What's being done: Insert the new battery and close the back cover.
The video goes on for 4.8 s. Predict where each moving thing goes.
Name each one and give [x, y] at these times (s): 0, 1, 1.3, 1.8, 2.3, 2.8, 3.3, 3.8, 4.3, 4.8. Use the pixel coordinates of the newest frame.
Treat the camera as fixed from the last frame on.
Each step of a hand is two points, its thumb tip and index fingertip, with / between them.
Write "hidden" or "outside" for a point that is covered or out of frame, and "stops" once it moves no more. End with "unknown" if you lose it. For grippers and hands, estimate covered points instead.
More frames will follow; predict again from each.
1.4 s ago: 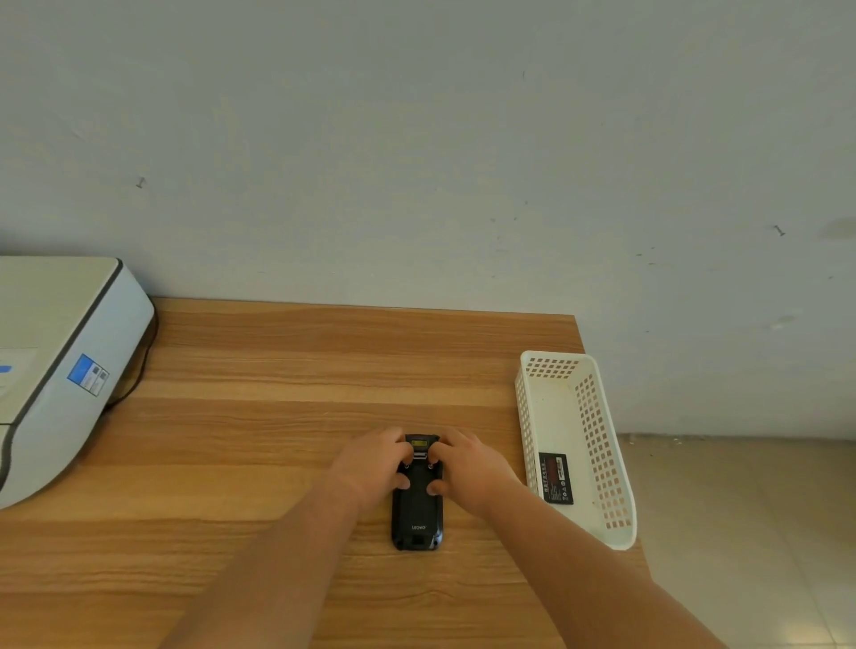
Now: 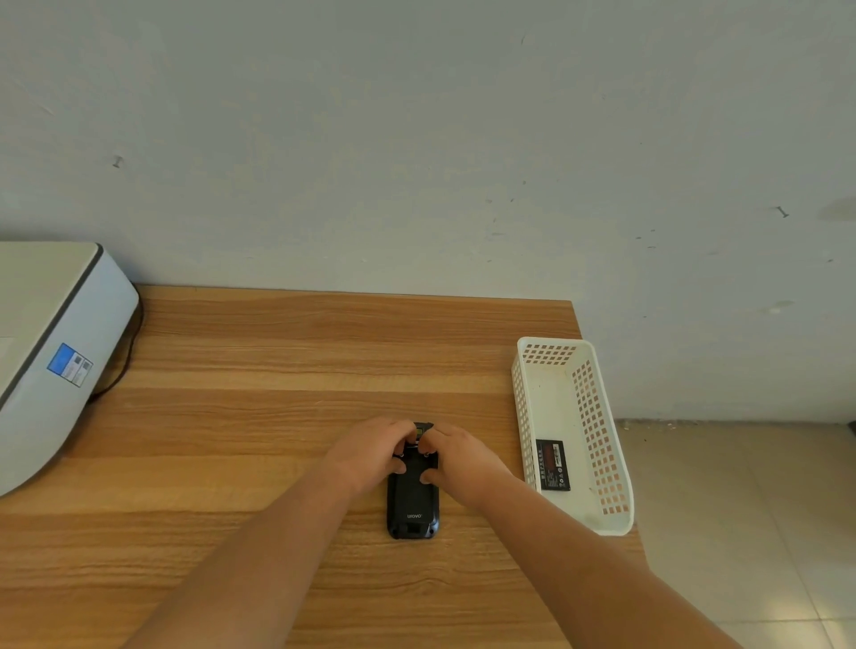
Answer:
left hand: [405, 461]/[416, 439] [401, 462]/[409, 439] [401, 463]/[406, 441] [407, 464]/[413, 437] [407, 464]/[410, 438] [406, 462]/[409, 435] [404, 462]/[405, 433] [407, 458]/[388, 451] stops
right hand: [421, 473]/[419, 443] [420, 468]/[420, 445] [420, 466]/[420, 444] [420, 466]/[420, 443] [420, 470]/[416, 433] [421, 469]/[420, 435] [422, 468]/[426, 433] [420, 457]/[443, 451] [419, 459]/[437, 454] [422, 476]/[440, 470]

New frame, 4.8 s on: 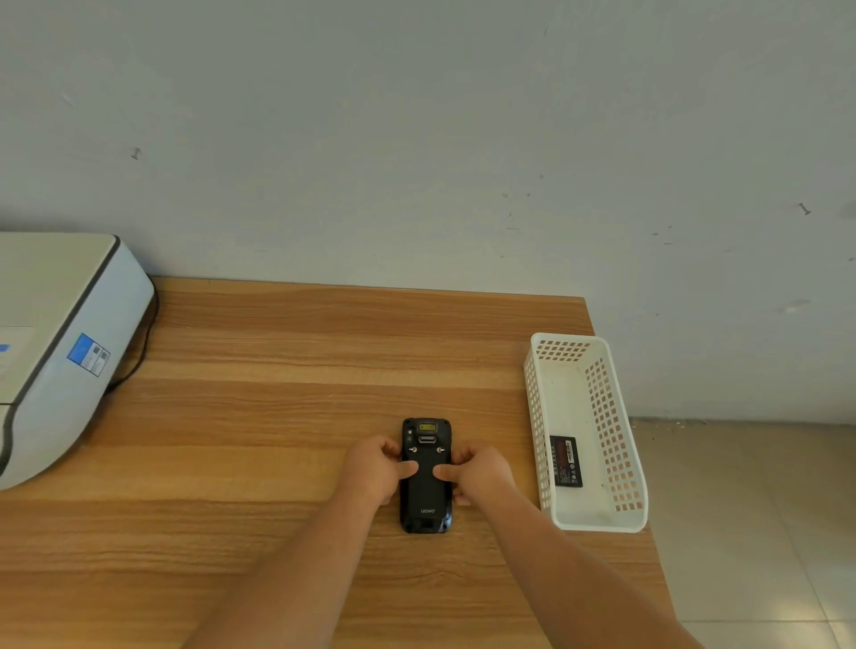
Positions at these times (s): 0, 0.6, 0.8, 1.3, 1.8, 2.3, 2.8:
left hand: [415, 462]/[403, 450] [423, 495]/[401, 463] [418, 512]/[401, 468] [421, 451]/[403, 451] [418, 470]/[403, 463] [415, 486]/[403, 469] [419, 469]/[407, 481]
right hand: [435, 469]/[453, 464] [434, 499]/[456, 486] [439, 519]/[454, 493] [435, 450]/[453, 458] [438, 473]/[451, 466] [438, 499]/[453, 487] [442, 475]/[457, 471]

